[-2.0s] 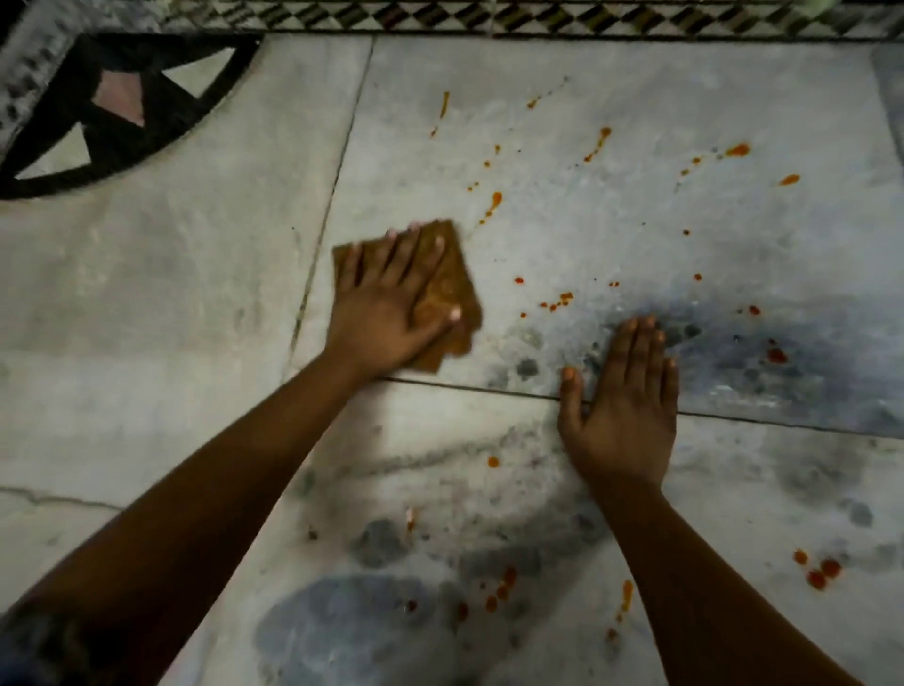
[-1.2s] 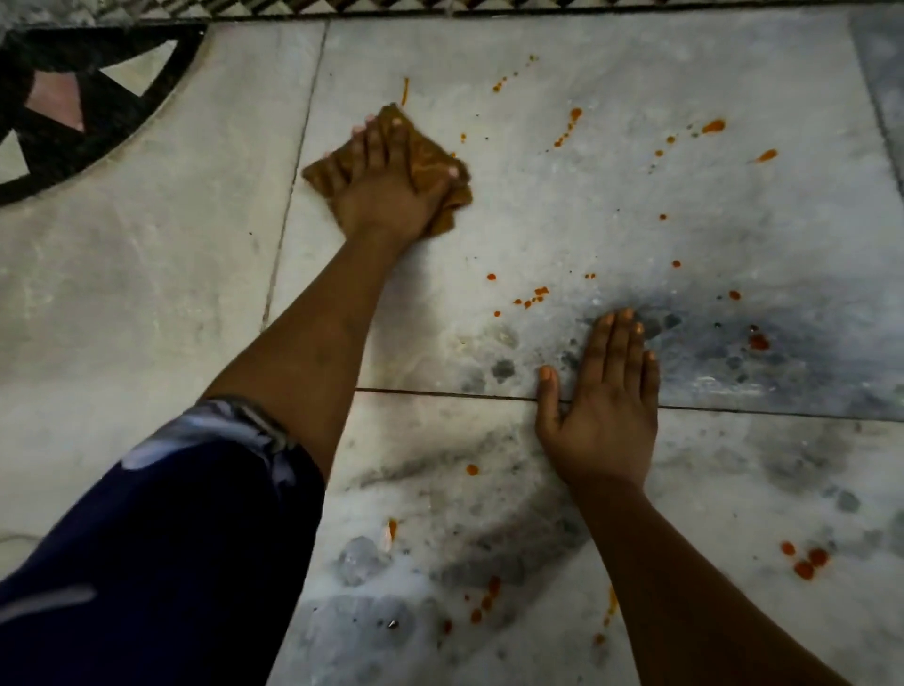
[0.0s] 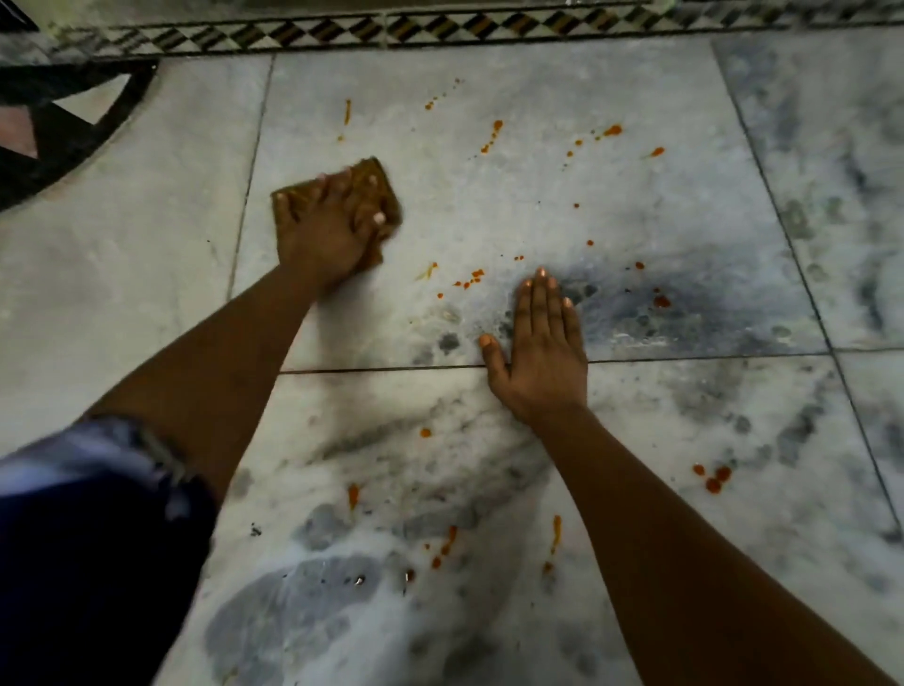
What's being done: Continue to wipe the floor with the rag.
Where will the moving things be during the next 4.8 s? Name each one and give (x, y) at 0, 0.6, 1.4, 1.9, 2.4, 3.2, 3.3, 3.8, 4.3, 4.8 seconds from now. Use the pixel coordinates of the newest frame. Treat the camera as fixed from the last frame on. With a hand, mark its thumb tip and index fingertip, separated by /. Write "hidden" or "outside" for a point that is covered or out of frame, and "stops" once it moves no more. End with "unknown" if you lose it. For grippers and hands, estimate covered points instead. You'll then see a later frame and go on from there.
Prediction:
brown folded rag: (338, 215) (357, 220) (342, 101) (418, 104) (423, 134) (465, 164) (445, 178) (372, 231) (400, 273) (449, 252)
left hand: (377, 216)/(368, 176) (391, 228)/(382, 184) (378, 88)/(354, 68) (451, 95)/(441, 68) (459, 135)/(460, 102) (503, 168)/(508, 134) (470, 190)/(481, 158) (415, 240)/(410, 193) (439, 269)/(423, 229) (503, 249)/(469, 207)
right hand: (487, 329)/(532, 275) (493, 296)/(532, 248) (495, 297)/(535, 248) (496, 297)/(533, 250) (495, 297)/(532, 252) (496, 297)/(533, 252) (495, 297)/(534, 253) (494, 298)/(534, 250) (501, 291)/(551, 233) (688, 343)/(731, 289)

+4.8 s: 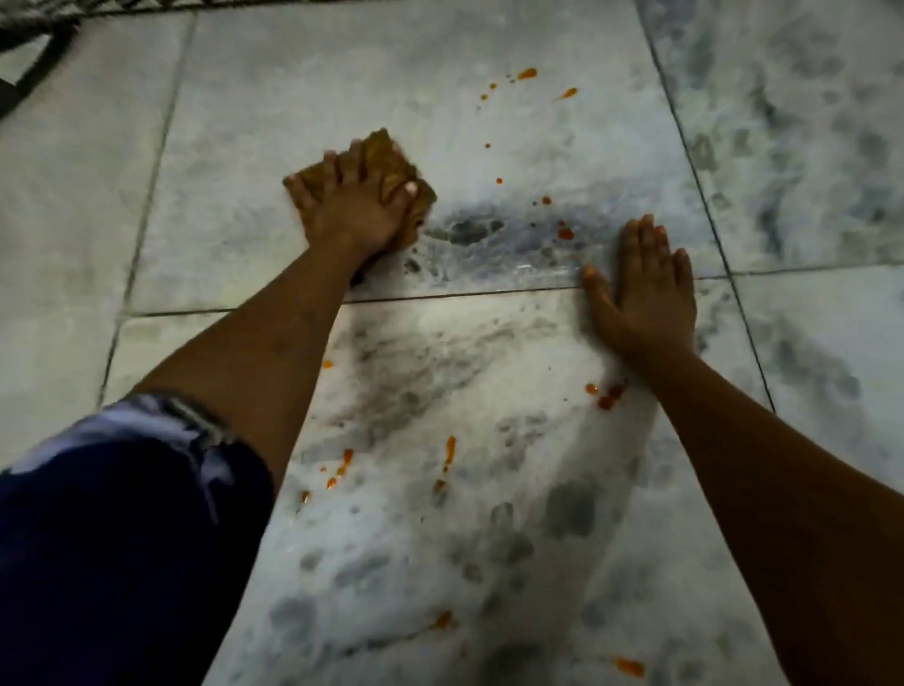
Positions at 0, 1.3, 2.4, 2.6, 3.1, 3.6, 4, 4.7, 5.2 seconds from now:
brown folded rag: (362, 194) (468, 178) (505, 83) (548, 106) (531, 131) (545, 218) (531, 245) (496, 157) (449, 182)
left hand: (412, 187)/(382, 149) (514, 178)/(490, 116) (544, 81)/(537, 37) (588, 112)/(589, 66) (574, 139)/(572, 84) (588, 231)/(587, 174) (570, 261)/(573, 202) (546, 159)/(522, 120) (501, 187)/(473, 147)
right hand: (589, 270)/(636, 217) (587, 264)/(634, 220) (586, 265)/(633, 224) (587, 264)/(635, 221) (585, 267)/(634, 224) (601, 265)/(633, 228) (639, 246)/(676, 219) (621, 252)/(665, 218) (617, 256)/(663, 214)

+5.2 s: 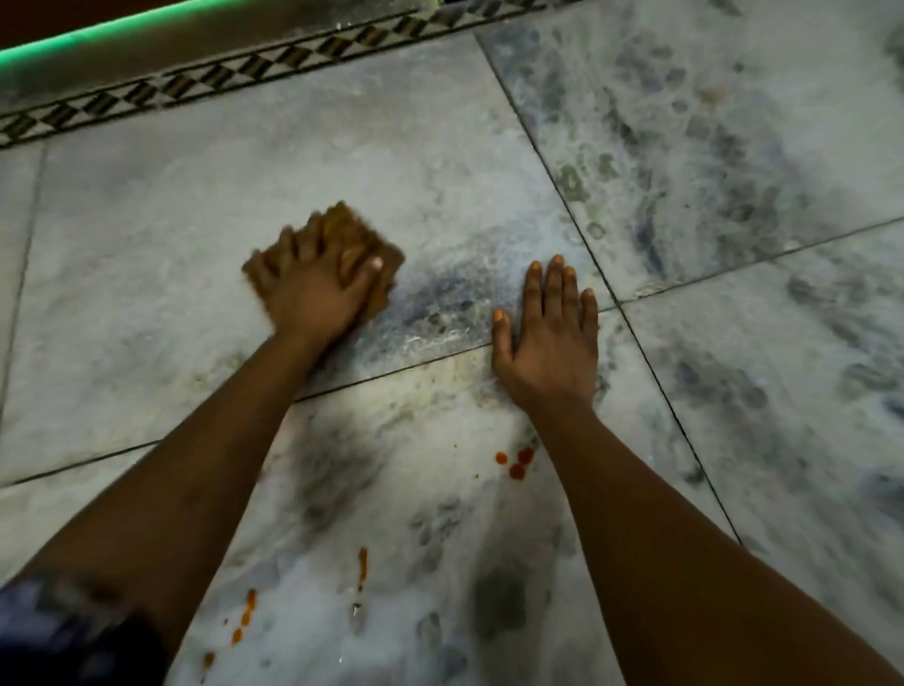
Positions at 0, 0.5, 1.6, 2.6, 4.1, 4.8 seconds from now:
brown folded rag: (325, 266) (316, 305) outside (118, 490) (82, 559) (257, 594)
left hand: (377, 261)/(345, 224) (361, 309)/(339, 260) outside (168, 463)/(138, 413) (142, 533)/(116, 477) (309, 596)/(293, 508)
right hand: (501, 312)/(540, 258) (501, 311)/(540, 261) (351, 662)/(385, 537) (342, 672)/(413, 519) (346, 684)/(407, 517) (349, 656)/(416, 522)

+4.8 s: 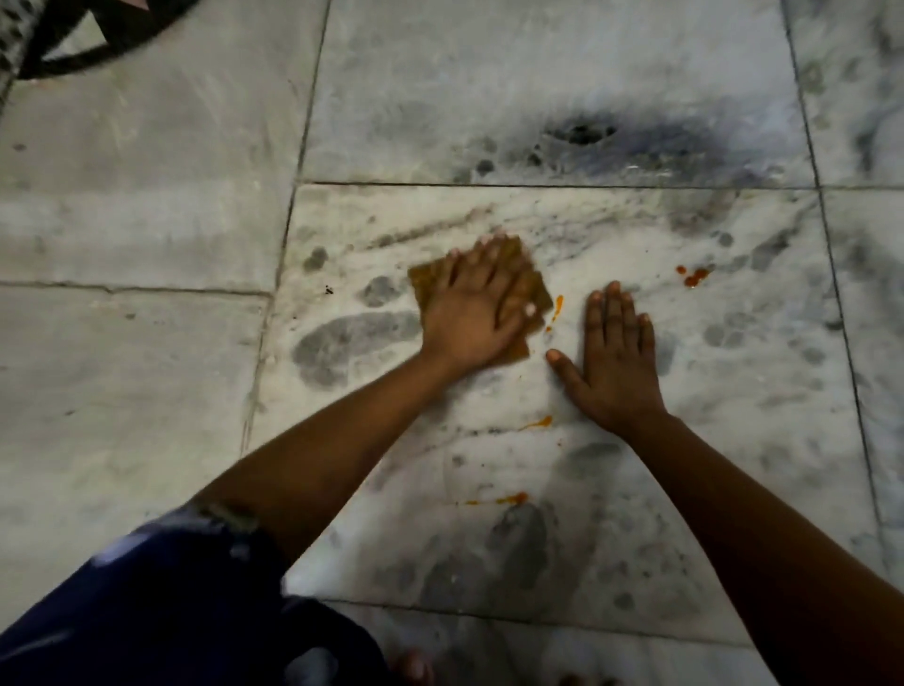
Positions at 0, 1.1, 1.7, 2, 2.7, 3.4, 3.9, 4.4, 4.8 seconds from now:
brown folded rag: (480, 300) (557, 341) (568, 337) (568, 275) (689, 288) (678, 333) (691, 361) (688, 446) (695, 388)
left hand: (525, 306)/(517, 254) (612, 351)/(599, 296) (617, 341)/(589, 278) (625, 275)/(594, 213) (754, 310)/(758, 260) (703, 358)/(725, 326) (706, 387)/(747, 355) (751, 472)/(744, 406) (754, 406)/(743, 337)
right hand: (548, 346)/(596, 297) (716, 390)/(768, 343) (713, 387)/(766, 342) (729, 390)/(771, 345) (764, 412)/(806, 373) (763, 413)/(809, 376) (763, 413)/(810, 373) (809, 425)/(813, 383) (780, 517)/(810, 468)

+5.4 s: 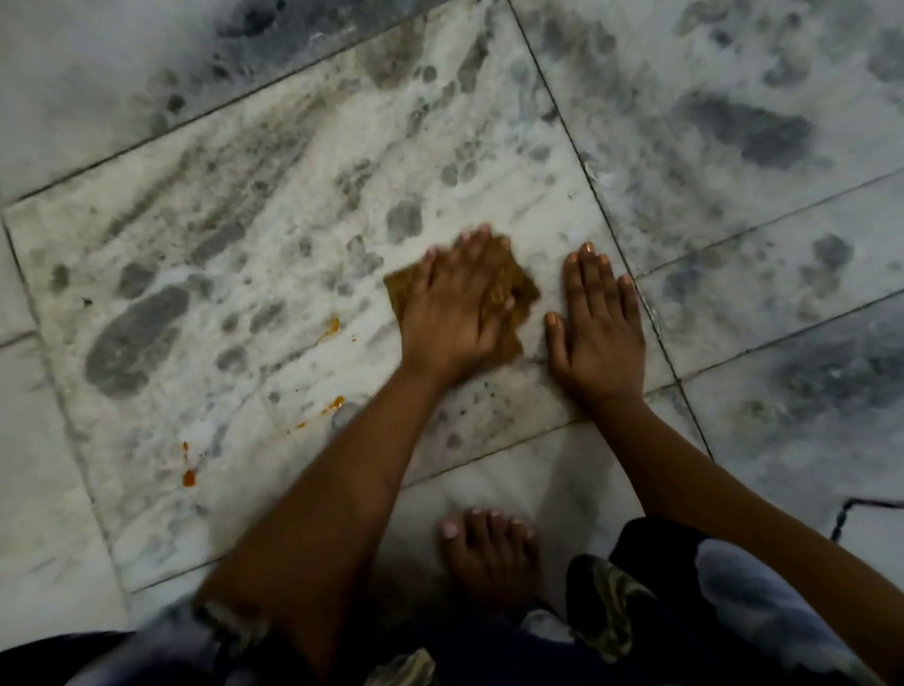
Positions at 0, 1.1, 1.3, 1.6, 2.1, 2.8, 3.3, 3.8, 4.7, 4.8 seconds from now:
brown folded rag: (460, 303) (353, 326) (272, 242) (338, 376) (329, 431) (272, 379) (218, 429) (135, 461) (172, 401) (120, 387)
left hand: (506, 296)/(496, 242) (391, 312)/(361, 264) (304, 215)/(271, 179) (375, 354)/(341, 315) (356, 442)/(370, 392) (299, 374)/(294, 325) (251, 447)/(263, 383) (159, 437)/(134, 402) (196, 378)/(175, 342) (139, 363)/(114, 331)
right hand: (552, 311)/(574, 256) (440, 290)/(456, 234) (444, 286)/(458, 227) (441, 289)/(457, 232) (401, 311)/(406, 252) (372, 336)/(363, 279) (324, 366)/(315, 309) stops

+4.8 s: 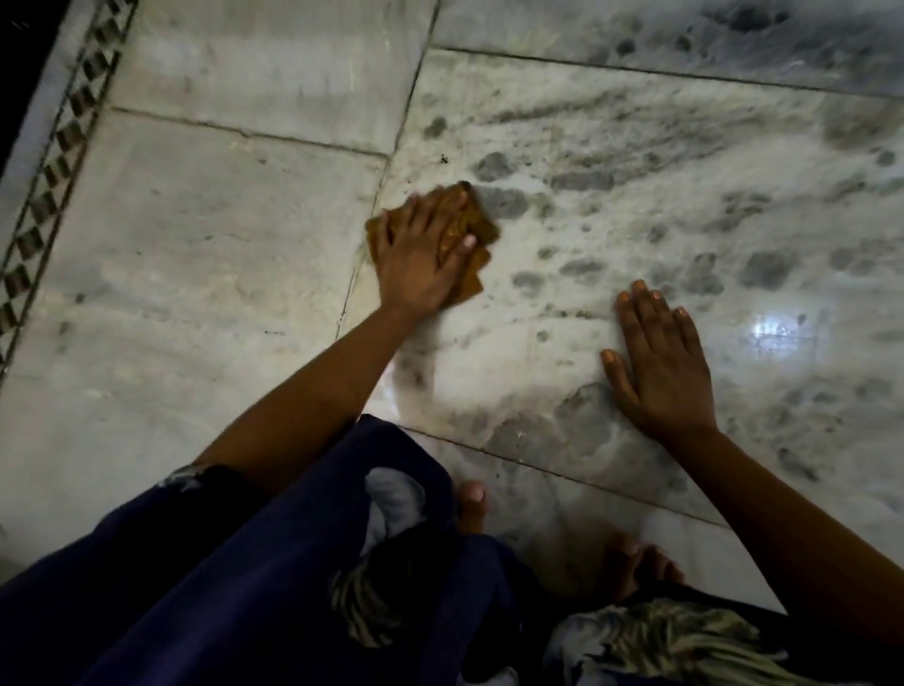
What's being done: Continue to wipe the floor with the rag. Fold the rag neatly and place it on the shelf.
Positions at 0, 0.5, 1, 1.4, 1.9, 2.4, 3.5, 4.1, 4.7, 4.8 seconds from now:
brown folded rag: (431, 245) (392, 276) (495, 269) (438, 222) (489, 305) (512, 235) hidden hidden hidden hidden
left hand: (468, 238)/(456, 198) (421, 248)/(391, 228) (538, 287)/(535, 236) (462, 227)/(455, 167) (520, 282)/(520, 253) (516, 183)/(546, 208) unknown
right hand: (607, 345)/(625, 293) (608, 345)/(625, 291) (610, 346)/(625, 296) (609, 342)/(624, 298) (636, 340)/(653, 285) (678, 276)/(703, 216) unknown

